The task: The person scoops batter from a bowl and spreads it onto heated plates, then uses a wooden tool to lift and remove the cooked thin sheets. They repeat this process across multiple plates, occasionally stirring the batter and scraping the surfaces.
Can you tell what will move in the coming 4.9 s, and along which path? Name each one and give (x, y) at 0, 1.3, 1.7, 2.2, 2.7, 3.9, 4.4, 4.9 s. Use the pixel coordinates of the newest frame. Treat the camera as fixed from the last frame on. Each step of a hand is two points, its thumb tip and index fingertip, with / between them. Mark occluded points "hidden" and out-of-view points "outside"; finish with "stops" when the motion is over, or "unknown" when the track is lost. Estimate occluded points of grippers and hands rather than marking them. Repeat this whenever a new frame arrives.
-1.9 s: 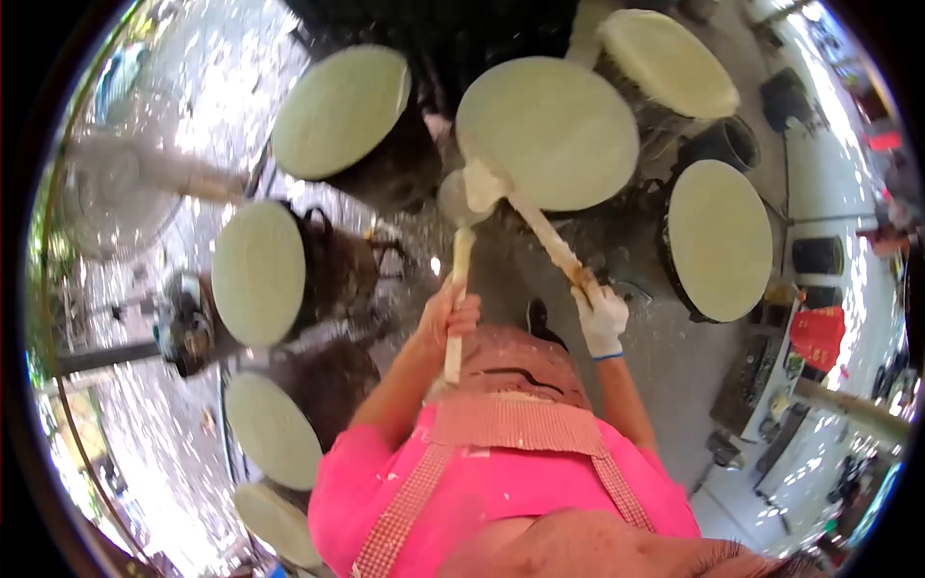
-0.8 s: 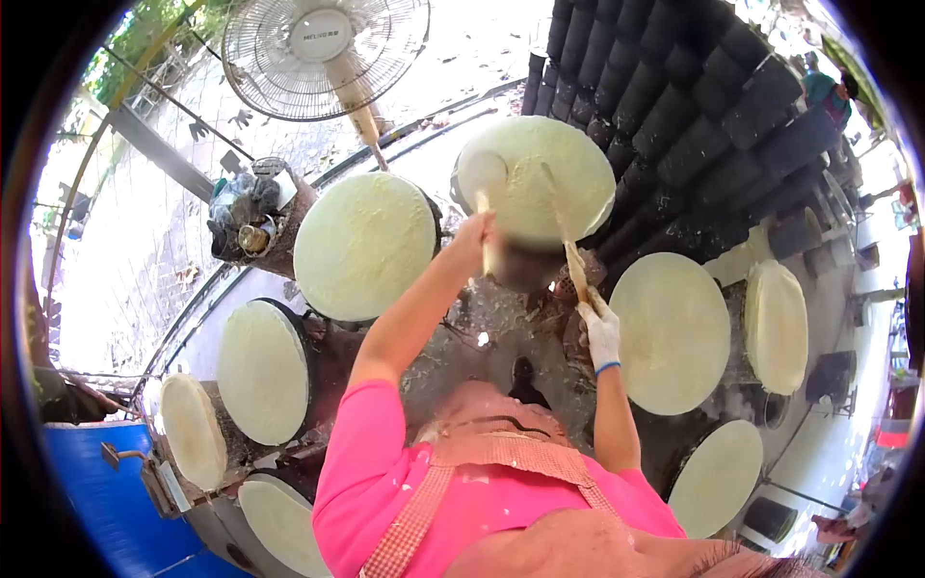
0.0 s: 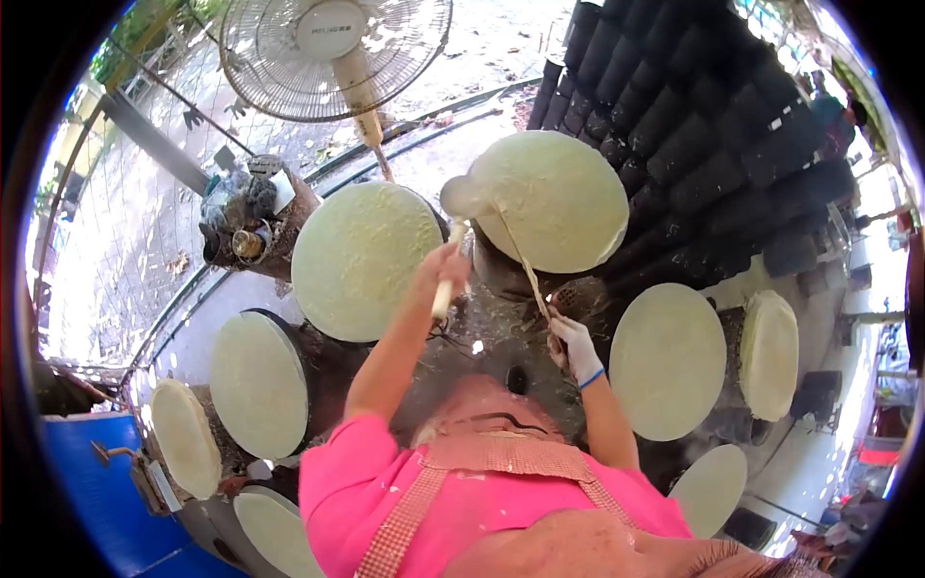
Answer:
metal ladle with pale handle: (455, 238) outside outside outside outside outside outside outside
long wooden spatula: (526, 266) outside hidden (213, 500) (215, 572) (192, 532) (208, 496) outside
thin round pancake sheet: (275, 533) (275, 533) (275, 533) (275, 533) (281, 558) (169, 464) (184, 442) (184, 442)
left hand: (459, 241)/(452, 257) outside outside outside outside outside outside outside
right hand: (552, 319)/(547, 310) outside outside (250, 498)/(252, 486) (240, 550)/(235, 538) (165, 487)/(164, 483) (211, 497)/(203, 485) outside

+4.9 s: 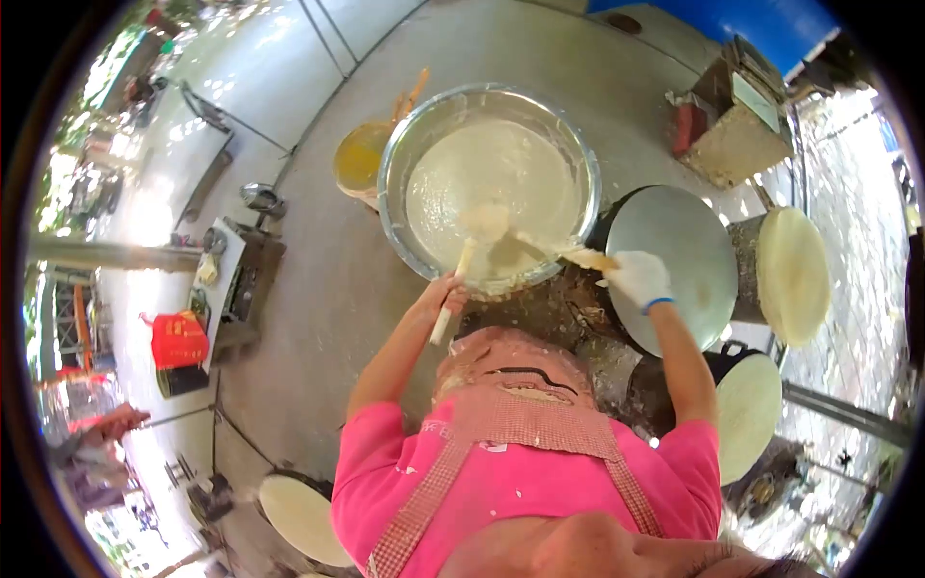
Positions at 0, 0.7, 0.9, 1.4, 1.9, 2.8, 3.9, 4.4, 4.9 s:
metal ladle with pale handle: (465, 260) (384, 157) (215, 41) (419, 165) (621, 323) (725, 199) (609, 240) (548, 324) (518, 340)
long wooden spatula: (567, 253) (570, 250) (585, 46) (581, 291) (646, 393) (726, 324) (713, 297) (694, 296) (713, 298)
left hand: (463, 277)/(466, 274) (386, 181)/(392, 176) (217, 82)/(247, 43) (400, 185)/(387, 204) (605, 315)/(613, 327) (699, 233)/(718, 200) (583, 289)/(592, 254) (531, 360)/(525, 369) (509, 378)/(509, 371)
right hand: (611, 273)/(618, 268) (582, 292)/(603, 284) (663, 219)/(689, 199) (589, 338)/(603, 324) (633, 471)/(637, 467) (701, 364)/(702, 360) (711, 345)/(703, 340) (713, 337)/(707, 335) (724, 328)/(718, 323)

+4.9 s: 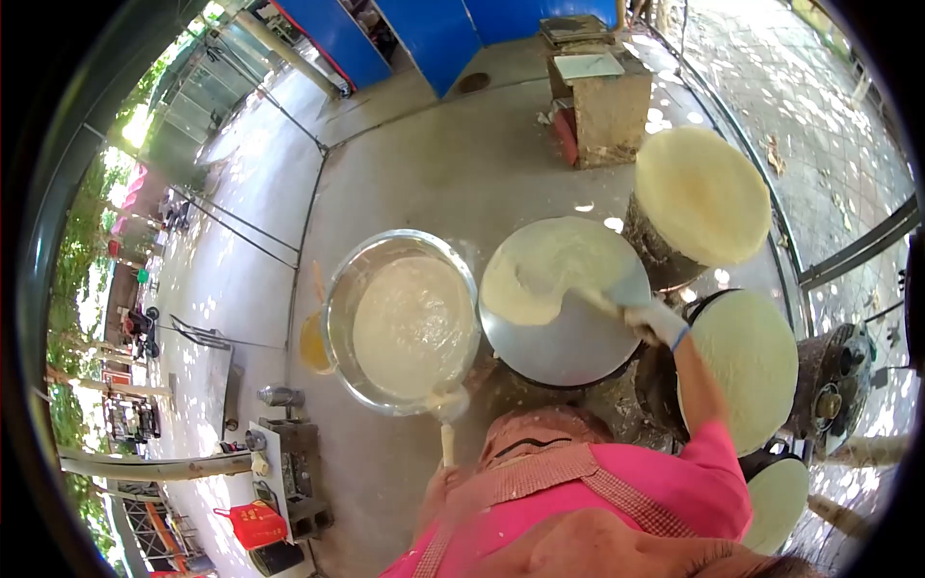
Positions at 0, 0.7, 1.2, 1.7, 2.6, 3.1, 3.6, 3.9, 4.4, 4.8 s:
metal ladle with pale handle: (447, 433) (443, 448) (428, 461) (380, 473) (417, 490) (458, 468) (449, 455) (428, 457) (431, 433) (476, 369)
long wooden spatula: (596, 301) (564, 332) (584, 361) (519, 407) (607, 366) (608, 367) (609, 316) (608, 354) (586, 332) (641, 375)
left hand: (451, 465)/(453, 459) (446, 487)/(447, 479) (431, 485)/(433, 476) (376, 503)/(382, 477) (412, 515)/(424, 499) (449, 494)/(457, 475) (445, 493)/(449, 481) (424, 474)/(419, 486) (425, 444)/(418, 455) (484, 386)/(475, 387)
right hand: (625, 319)/(620, 317) (623, 331)/(624, 334) (668, 377)/(674, 374) (532, 442)/(541, 436) (603, 418)/(608, 412) (603, 417)/(612, 409) (612, 362)/(616, 352) (605, 404)/(603, 398) (620, 383)/(623, 381) (632, 406)/(639, 404)

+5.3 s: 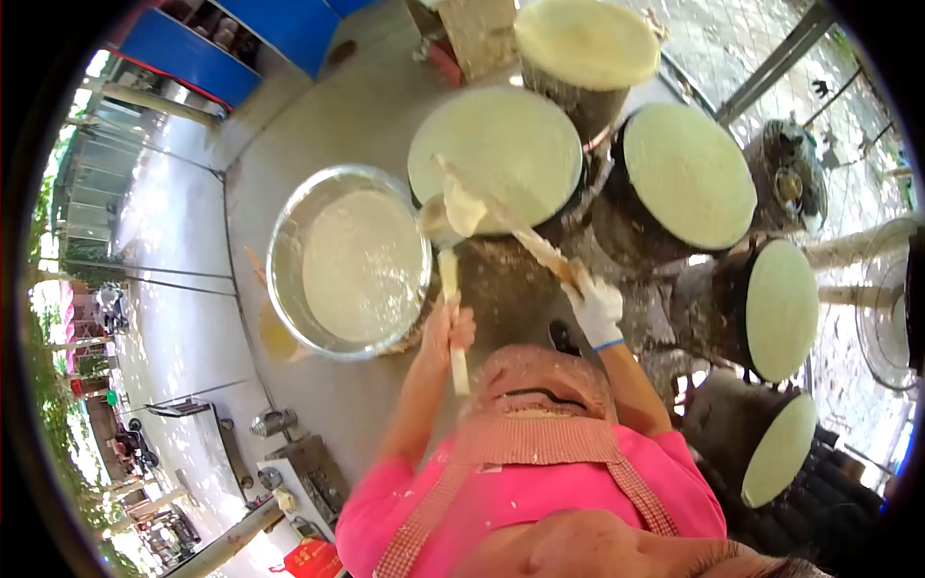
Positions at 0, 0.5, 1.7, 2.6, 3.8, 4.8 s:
metal ladle with pale handle: (448, 277) (547, 326) (570, 370) (599, 318) (542, 293) (388, 319)
long wooden spatula: (513, 224) (673, 275) (632, 226) (728, 23) outside (447, 113)
thin round pancake sheet: (688, 176) (688, 176) (695, 172) (735, 109) (584, 17) (587, 40)
left hand: (457, 288)/(461, 303) (537, 337)/(559, 331) (565, 375)/(574, 374) (593, 332)/(604, 328) (543, 309)/(551, 301) (403, 332)/(396, 317)
right hand: (567, 285)/(578, 266) (674, 363)/(678, 354) (701, 248)/(702, 230) (785, 91)/(787, 92) (664, 9)/(663, 12) (514, 107)/(514, 110)

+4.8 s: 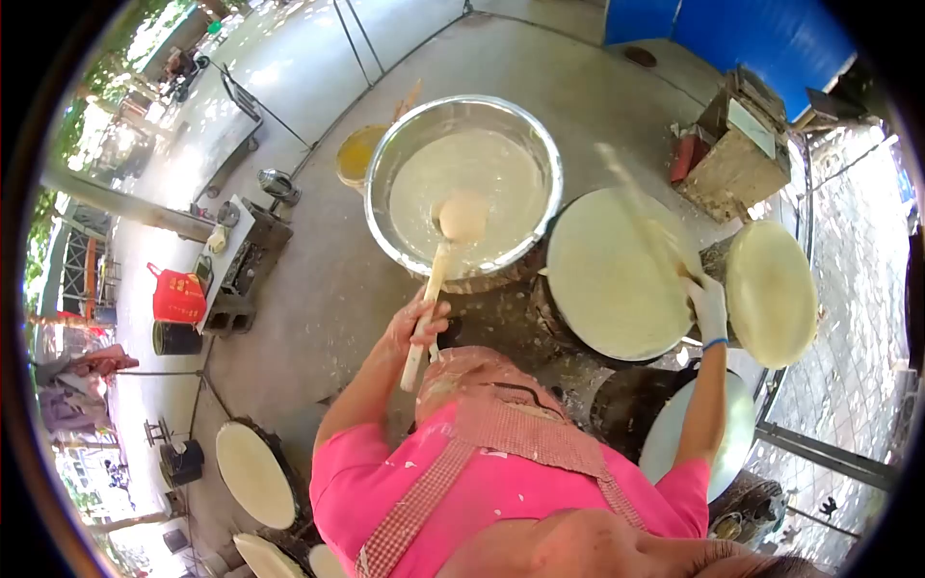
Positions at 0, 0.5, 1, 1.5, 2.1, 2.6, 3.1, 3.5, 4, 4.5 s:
metal ladle with pale handle: (438, 275) (403, 259) (276, 105) (354, 177) (594, 447) (720, 438) (763, 421) (653, 388) (639, 384) (601, 416)
long wooden spatula: (650, 220) (465, 254) (443, 117) (466, 272) (575, 492) (696, 512) (711, 488) (716, 462) (721, 499) (702, 477)
left hand: (435, 298)/(443, 279) (418, 251)/(411, 253) (274, 116)/(281, 117) (348, 187)/(328, 201) (584, 436)/(592, 460) (704, 441)/(724, 433) (729, 424)/(757, 414) (618, 390)/(648, 381) (600, 396)/(625, 378) (565, 442)/(582, 419)
right hand: (685, 281)/(682, 280) (487, 282)/(509, 286) (479, 221)/(506, 208) (480, 330)/(501, 325) (539, 549)/(545, 548) (640, 544)/(649, 542) (680, 511)/(683, 506) (677, 492)/(680, 489) (689, 518)/(690, 510) (684, 516)/(681, 509)

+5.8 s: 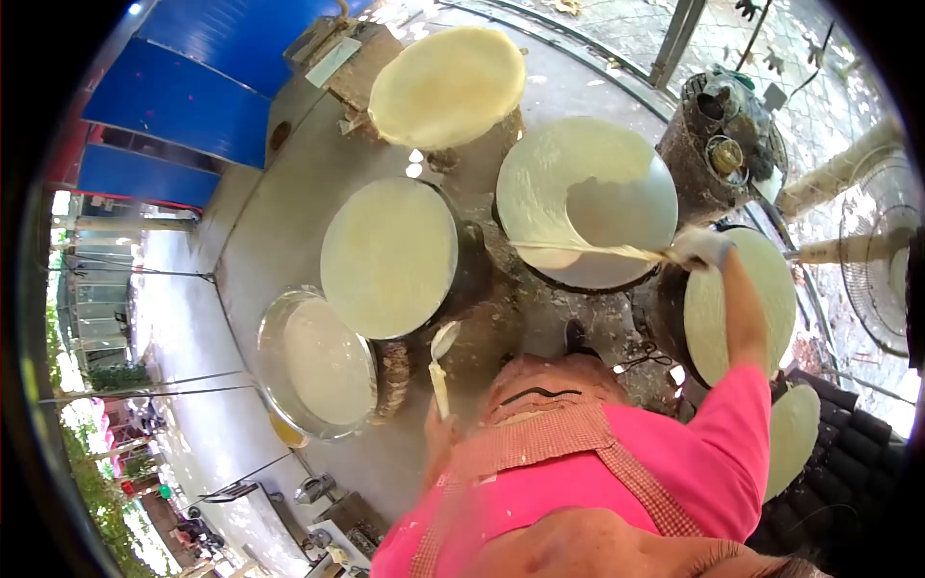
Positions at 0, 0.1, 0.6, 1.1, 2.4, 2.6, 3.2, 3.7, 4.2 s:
metal ladle with pale handle: (438, 380) (434, 374) (405, 388) (403, 405) (474, 377) (462, 373) (439, 362) (497, 259) (473, 313)
long wooden spatula: (600, 250) (643, 284) (574, 314) (621, 287) (674, 196) (609, 236) (661, 200) (640, 254) (568, 307)
left hand: (454, 416)/(438, 390) (445, 413)/(432, 386) (407, 428)/(402, 393) (400, 435)/(411, 421) (472, 404)/(464, 420) (454, 397)/(447, 411) (436, 377)/(432, 389) (503, 270)/(490, 283) (479, 323)/(484, 337)
right hand: (674, 260)/(676, 263) (715, 323)/(710, 318) (576, 364)/(585, 357) (613, 344)/(619, 337) (663, 240)/(662, 239) (638, 284)/(641, 274) (662, 264)/(665, 260) (662, 319)/(668, 317) (595, 378)/(604, 373)

